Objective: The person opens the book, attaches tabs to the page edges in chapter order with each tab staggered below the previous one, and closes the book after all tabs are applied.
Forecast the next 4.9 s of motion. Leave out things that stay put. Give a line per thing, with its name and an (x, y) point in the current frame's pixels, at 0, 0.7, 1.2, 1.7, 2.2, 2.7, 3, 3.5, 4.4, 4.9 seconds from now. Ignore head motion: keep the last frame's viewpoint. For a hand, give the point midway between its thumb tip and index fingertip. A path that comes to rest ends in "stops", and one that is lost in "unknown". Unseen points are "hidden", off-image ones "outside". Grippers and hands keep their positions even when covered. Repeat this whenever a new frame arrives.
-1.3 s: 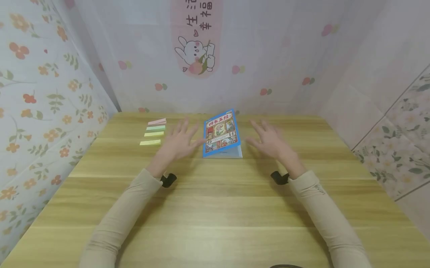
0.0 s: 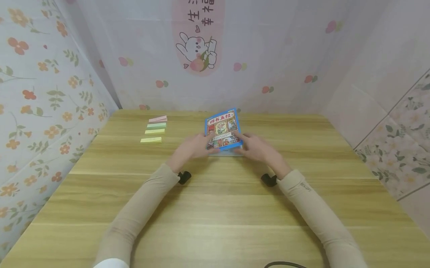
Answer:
blue illustrated book: (223, 132) (223, 133) (224, 133) (224, 133) (223, 131) (224, 132) (224, 132) (226, 131) (234, 131) (237, 131)
left hand: (220, 141) (220, 148) (217, 151) (217, 151) (216, 151) (221, 147) (222, 147) (224, 147) (235, 143) (241, 136)
right hand: (235, 141) (235, 143) (235, 143) (235, 142) (237, 134) (241, 131) (242, 131) (242, 130) (246, 123) (245, 121)

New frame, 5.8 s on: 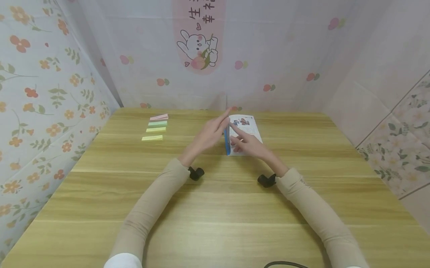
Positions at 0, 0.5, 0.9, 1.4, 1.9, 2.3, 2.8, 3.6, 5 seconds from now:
blue illustrated book: (234, 132) (231, 133) (228, 132) (227, 134) stops
left hand: (233, 113) (226, 116) (215, 118) (209, 123) (209, 130) (212, 137) (213, 143) unknown
right hand: (233, 130) (228, 135) (228, 140) (228, 143) (228, 145) (227, 147) (226, 148) (229, 131) (225, 127)

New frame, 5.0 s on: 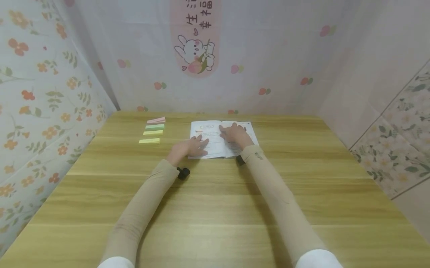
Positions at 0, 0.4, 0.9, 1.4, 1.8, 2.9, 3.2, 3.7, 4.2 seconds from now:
right hand: (222, 130) (222, 133) (222, 141) (223, 145) stops

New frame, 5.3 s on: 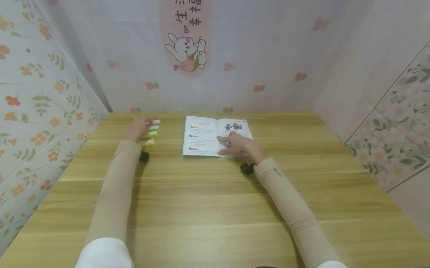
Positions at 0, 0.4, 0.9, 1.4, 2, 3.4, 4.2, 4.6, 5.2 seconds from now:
pink sticky tab with writing: (154, 121) (154, 124) (153, 122) (151, 122) (149, 119) (179, 109) (201, 113) (209, 117) (212, 119)
pink sticky tab pad: (154, 122) (154, 124) (153, 123) (151, 123) (149, 120) (180, 111) (201, 115) (209, 118) (211, 121)
left hand: (152, 124) (151, 125) (149, 124) (145, 126) (146, 122) (175, 114) (198, 117) (207, 120) (210, 122)
right hand: (220, 145) (220, 145) (220, 145) (220, 145) (220, 145) (226, 129) (223, 114) stops

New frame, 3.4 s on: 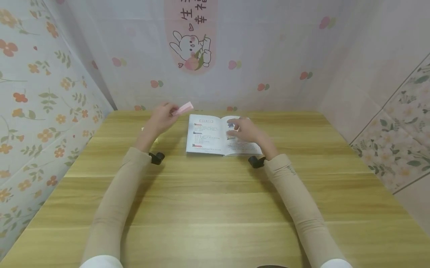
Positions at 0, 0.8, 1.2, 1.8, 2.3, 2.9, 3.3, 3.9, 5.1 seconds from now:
pink sticky tab with writing: (183, 108) (205, 111) (214, 115) (216, 118) (215, 118) (216, 113) (227, 104) (248, 93) (282, 85)
pink sticky tab pad: (184, 109) (206, 114) (214, 117) (216, 120) (214, 119) (214, 116) (216, 112) (225, 108) (255, 113)
left hand: (179, 112) (202, 116) (211, 118) (214, 120) (214, 120) (212, 118) (212, 115) (221, 110) (252, 115)
right hand: (230, 128) (227, 113) (225, 112) (226, 114) (224, 114) (228, 109) (242, 101) (264, 92) (299, 85)

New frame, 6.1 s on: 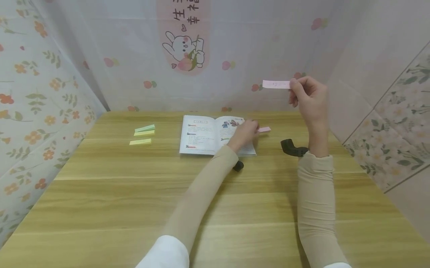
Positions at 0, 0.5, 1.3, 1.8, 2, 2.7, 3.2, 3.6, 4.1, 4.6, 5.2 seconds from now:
pink sticky tab with writing: (277, 85) (279, 85) (281, 83) (282, 83) (282, 83) (279, 87) (272, 95) (262, 105) (253, 113) (251, 119) (248, 122)
left hand: (262, 132) (261, 135) (268, 135) (267, 136) (268, 134) (250, 121) (240, 120) (238, 119) (238, 121) (238, 122) (241, 124)
right hand: (294, 85) (296, 85) (300, 84) (300, 85) (299, 85) (293, 89) (285, 97) (274, 104) (264, 112) (261, 117) (257, 119)

